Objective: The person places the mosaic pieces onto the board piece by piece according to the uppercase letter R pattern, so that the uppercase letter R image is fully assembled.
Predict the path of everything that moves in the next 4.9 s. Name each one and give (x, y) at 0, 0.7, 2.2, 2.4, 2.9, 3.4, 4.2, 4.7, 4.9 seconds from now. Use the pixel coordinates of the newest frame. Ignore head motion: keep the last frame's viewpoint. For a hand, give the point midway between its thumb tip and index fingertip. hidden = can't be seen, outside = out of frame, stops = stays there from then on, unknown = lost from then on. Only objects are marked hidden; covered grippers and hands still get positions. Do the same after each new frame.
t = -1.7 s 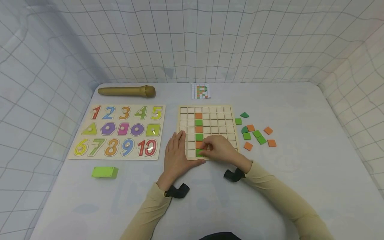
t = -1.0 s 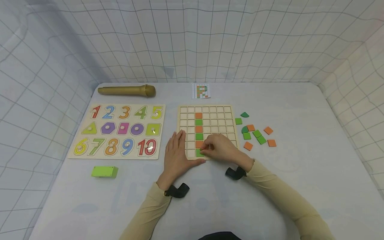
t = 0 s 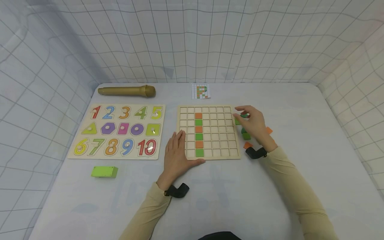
light green square tile: (238, 121) (238, 121) (211, 113) (207, 114) stops
right hand: (228, 113) (231, 121) (205, 114) (201, 115) (199, 115) (200, 116) (216, 103) (241, 105) (242, 111)

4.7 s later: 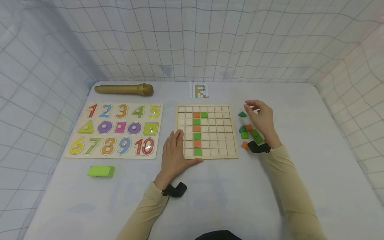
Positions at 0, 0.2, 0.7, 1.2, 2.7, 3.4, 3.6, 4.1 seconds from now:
orange square tile: (248, 127) (248, 127) (249, 127) (248, 127) (218, 113) (212, 114) stops
right hand: (239, 104) (241, 111) (241, 124) (241, 128) (213, 113) (205, 113) stops

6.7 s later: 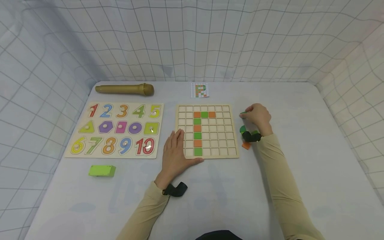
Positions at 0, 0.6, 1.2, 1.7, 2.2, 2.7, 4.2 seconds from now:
dark green quarter-circle tile: (242, 115) (239, 111) (221, 113) stops
right hand: (238, 114) (232, 112) (215, 115) (213, 114) (213, 114) (214, 116) (250, 133)

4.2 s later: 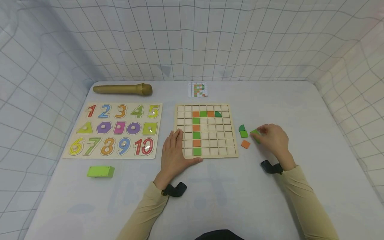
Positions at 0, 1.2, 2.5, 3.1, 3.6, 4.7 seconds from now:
light green square tile: (254, 133) (231, 121) (218, 121) stops
right hand: (249, 133) (227, 122) (214, 119) (213, 119) (213, 120) (232, 124)

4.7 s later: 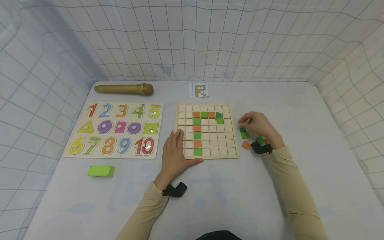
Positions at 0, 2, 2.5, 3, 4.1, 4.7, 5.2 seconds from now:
dark green quarter-circle tile: (242, 129) (228, 124) (221, 128) stops
right hand: (233, 125) (221, 122) (215, 125) (216, 125) (223, 118) (253, 114) (259, 126)

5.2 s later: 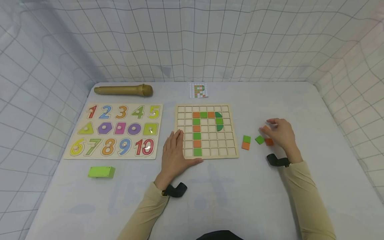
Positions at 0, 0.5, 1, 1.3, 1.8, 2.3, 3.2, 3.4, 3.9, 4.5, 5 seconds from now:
orange square tile: (265, 129) (265, 129) (262, 130) (247, 124) (217, 126) (212, 128) stops
right hand: (258, 126) (259, 132) (256, 130) (242, 125) (212, 126) (207, 127) (206, 129) (210, 124) (231, 119) (240, 137) (241, 139)

